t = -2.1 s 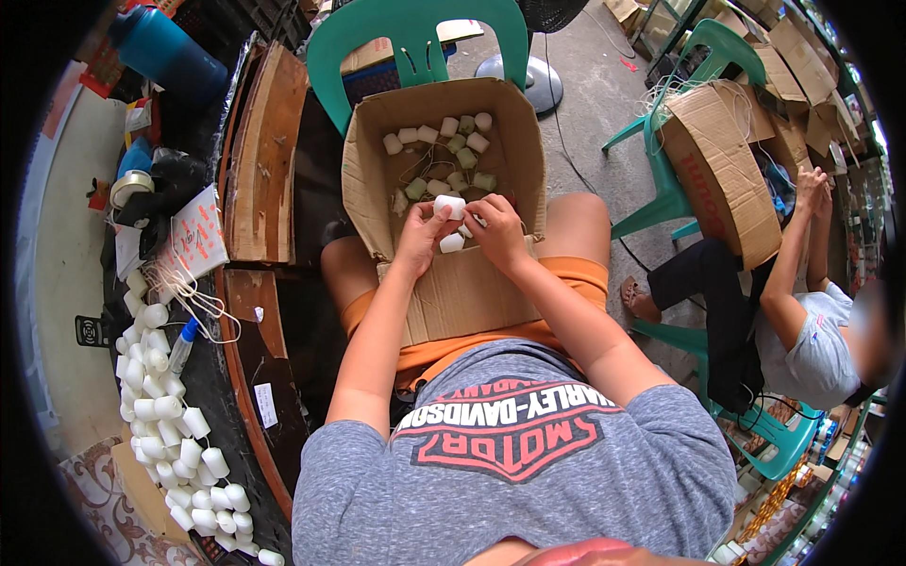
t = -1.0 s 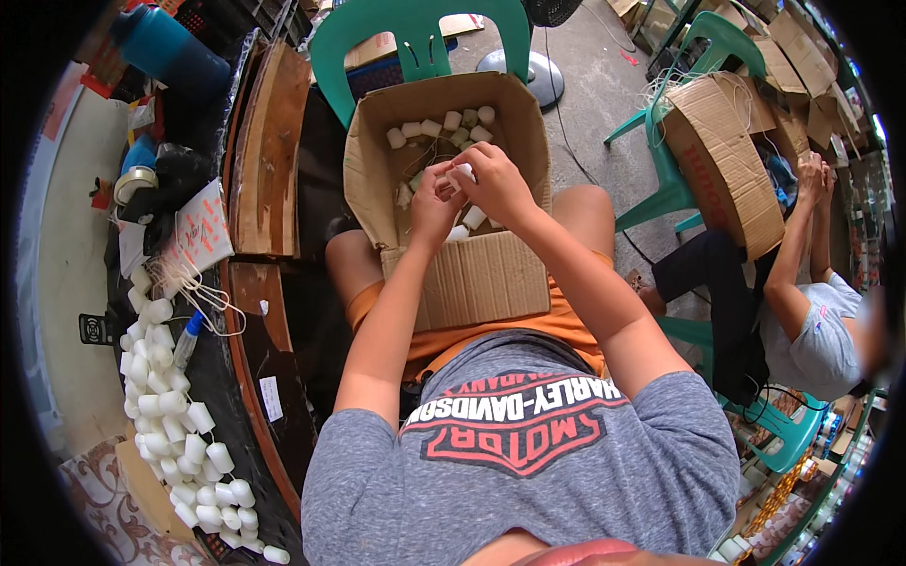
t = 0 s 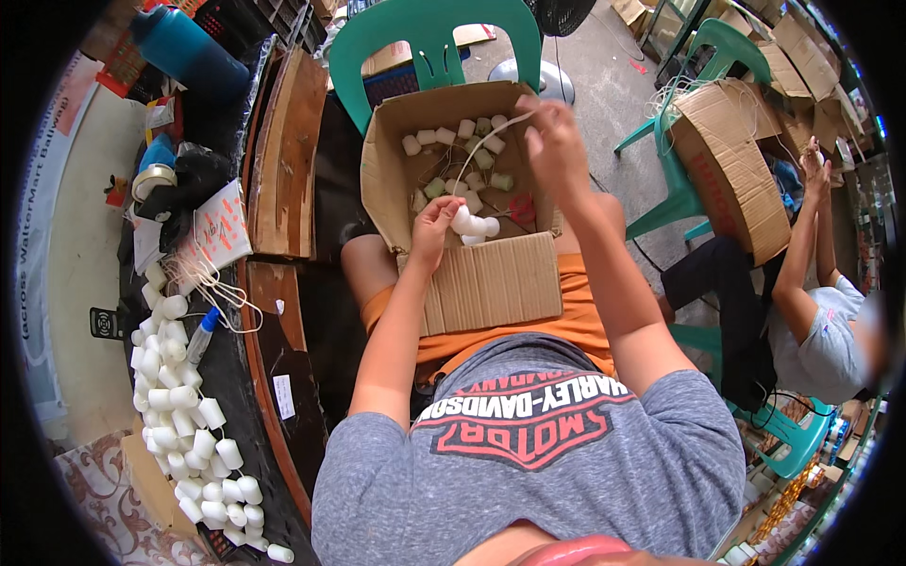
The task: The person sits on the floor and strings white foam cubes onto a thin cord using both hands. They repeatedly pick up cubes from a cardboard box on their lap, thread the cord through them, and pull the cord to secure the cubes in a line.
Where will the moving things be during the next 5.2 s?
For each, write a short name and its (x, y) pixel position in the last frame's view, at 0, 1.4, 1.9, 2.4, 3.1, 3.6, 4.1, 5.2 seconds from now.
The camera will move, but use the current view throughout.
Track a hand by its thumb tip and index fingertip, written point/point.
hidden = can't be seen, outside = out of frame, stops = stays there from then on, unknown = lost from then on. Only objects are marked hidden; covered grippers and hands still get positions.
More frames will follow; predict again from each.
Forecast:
left hand: (455, 204)/(462, 202) (465, 217)/(470, 218) (466, 217)/(470, 219) (468, 214)/(464, 211) (467, 217)/(466, 214) (466, 211)/(467, 212) (465, 209)/(467, 211) (472, 193)/(472, 193)
right hand: (529, 134)/(523, 113) (474, 221)/(475, 214) (476, 220)/(482, 215) (477, 218)/(483, 215) (478, 217)/(478, 211) (477, 216)/(479, 212) (475, 224)/(478, 223) (558, 150)/(549, 153)

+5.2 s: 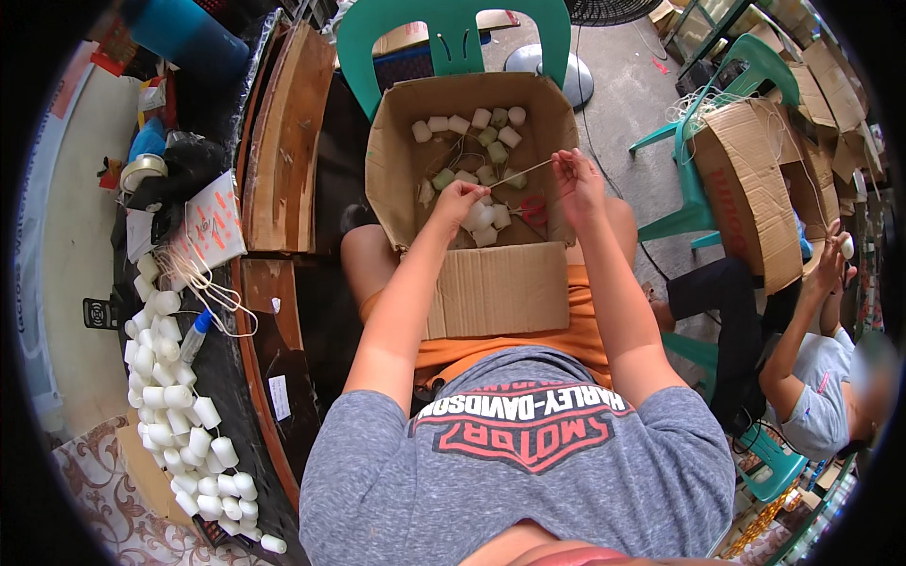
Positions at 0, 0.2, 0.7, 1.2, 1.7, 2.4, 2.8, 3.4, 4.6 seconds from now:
cord strung with white foam cubes: (484, 219) (485, 222) (487, 213) (517, 186) (488, 222) (483, 233) (482, 231) (481, 227) (487, 233)
white foam cube: (510, 136) (510, 136) (510, 136) (494, 155) (477, 178) (469, 193) (463, 193) (455, 192) (471, 193)
left hand: (482, 187)/(481, 187) (488, 193)/(491, 192) (535, 236)/(539, 238) (510, 155)/(510, 142) (458, 171)/(476, 175) (471, 196)/(457, 182) (459, 191)/(449, 182) (451, 190)/(448, 186) (469, 193)/(459, 187)
right hand: (577, 151)/(567, 154) (582, 151)/(572, 153) (602, 148)/(585, 155) (535, 221)/(530, 201) (499, 200)/(500, 194) (484, 207)/(493, 209) (487, 205)/(493, 201) stops

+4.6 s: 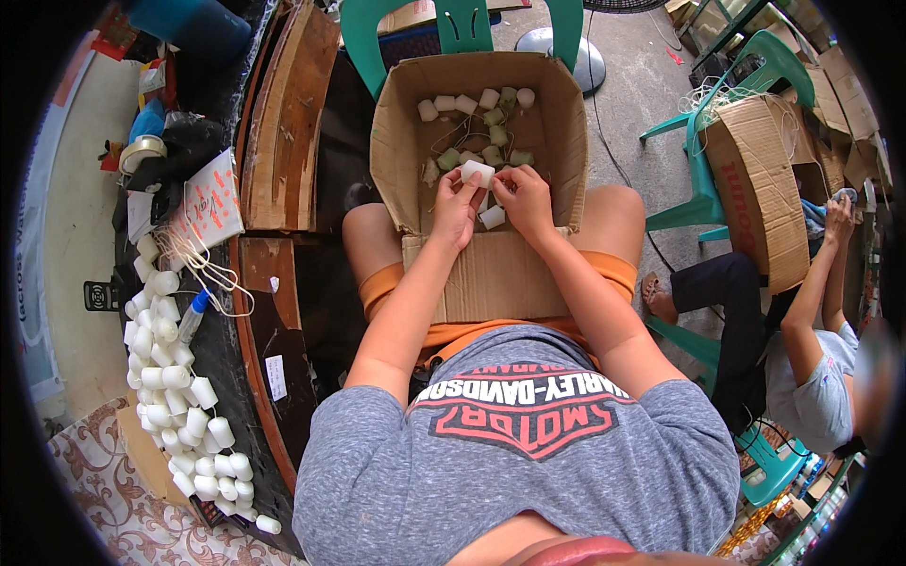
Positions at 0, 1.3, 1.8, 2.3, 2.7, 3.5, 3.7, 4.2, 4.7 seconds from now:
white foam cube: (477, 174) (457, 183) (478, 213) (471, 212) hidden hidden hidden hidden hidden
left hand: (475, 174)/(465, 167) (447, 161)/(457, 154) (479, 186)/(485, 189) (466, 182)/(474, 187) (478, 184)/(484, 191) (478, 191)/(483, 191) (484, 195)/(487, 196) (494, 209)/(488, 204) (486, 198)/(482, 193)
right hand: (495, 182)/(500, 178) (537, 160)/(536, 161) (547, 130)/(548, 115) (488, 190)/(487, 187) (492, 187)/(491, 186) (487, 195)/(486, 186) (490, 197)/(493, 192) (506, 213)/(502, 201) (494, 195)/(498, 194)

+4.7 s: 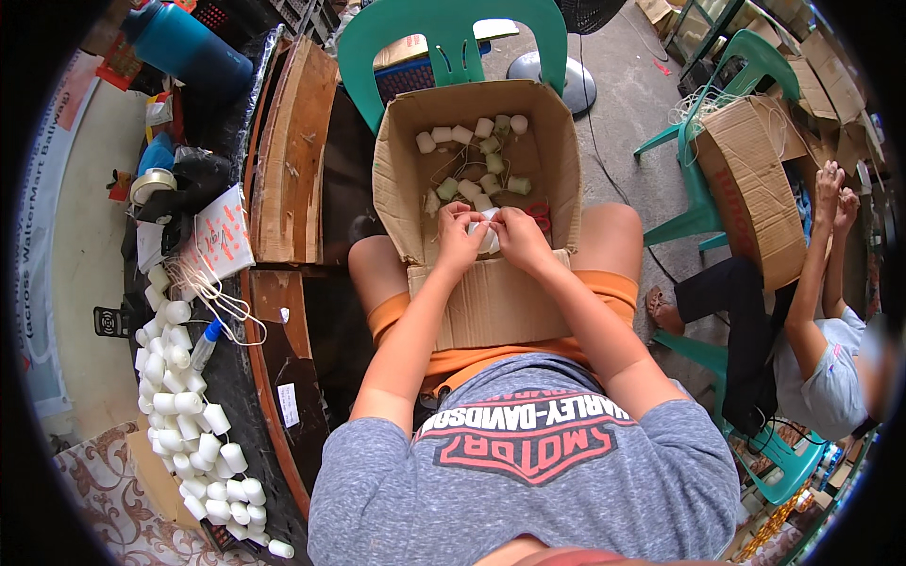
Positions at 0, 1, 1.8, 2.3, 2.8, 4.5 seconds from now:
white foam cube: (462, 134) (462, 134) (462, 134) (462, 134) (462, 134) (473, 171)
left hand: (486, 225)/(482, 221) (489, 228)/(486, 222) (496, 230)/(490, 225) (496, 231)/(497, 221) (490, 225)/(489, 226) (463, 161)/(473, 165)
right hand: (494, 222)/(497, 221) (495, 225)/(502, 217) (502, 220)/(504, 223) (504, 210)/(508, 220) (513, 195)/(506, 205) (513, 210)/(512, 205)

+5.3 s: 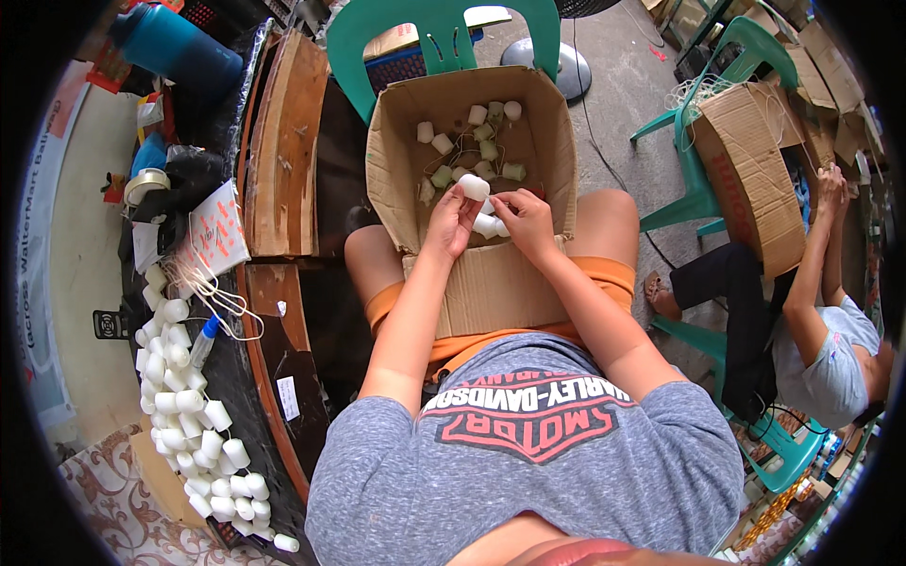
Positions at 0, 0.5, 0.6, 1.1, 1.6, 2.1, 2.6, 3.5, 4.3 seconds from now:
white foam cube: (474, 187) (481, 189) (483, 188) (487, 193) (485, 193) (498, 194) (498, 193) hidden hidden
left hand: (458, 184)/(471, 181) (467, 186)/(475, 178) (468, 185)/(474, 178) (476, 189)/(476, 182) (479, 189)/(477, 185) (494, 189)/(488, 183) (494, 190)/(489, 184) (510, 194)/(513, 188) (482, 198)/(490, 196)
right hand: (496, 201)/(497, 198) (498, 199)/(500, 197) (499, 198)/(502, 196) (504, 197)/(507, 192) (512, 209)/(514, 202) (513, 206)/(511, 205) (517, 205)/(520, 205) (524, 154)/(518, 152) (495, 198)/(491, 190)

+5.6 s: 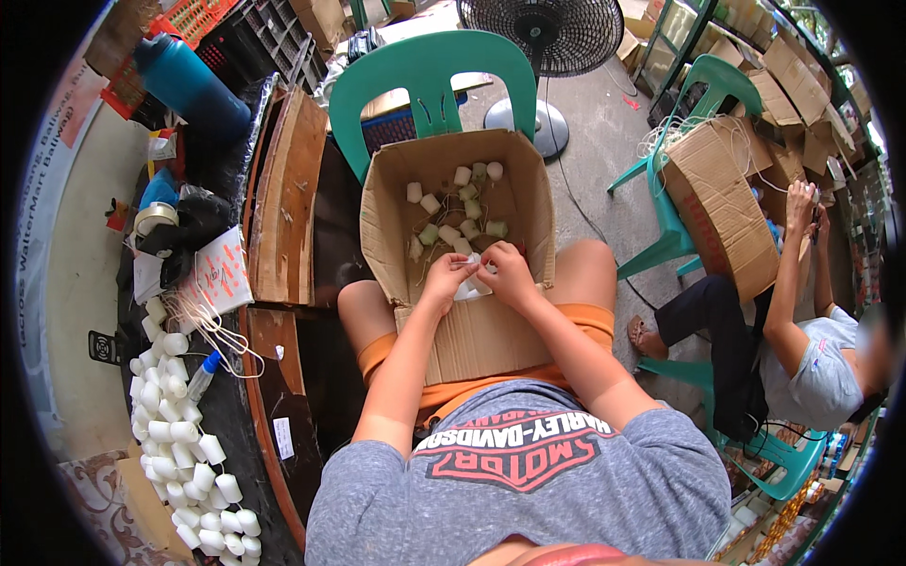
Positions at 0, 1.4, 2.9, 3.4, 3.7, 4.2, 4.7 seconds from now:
right hand: (480, 267)/(487, 264) (484, 260)/(486, 257) (494, 255)/(495, 253) stops

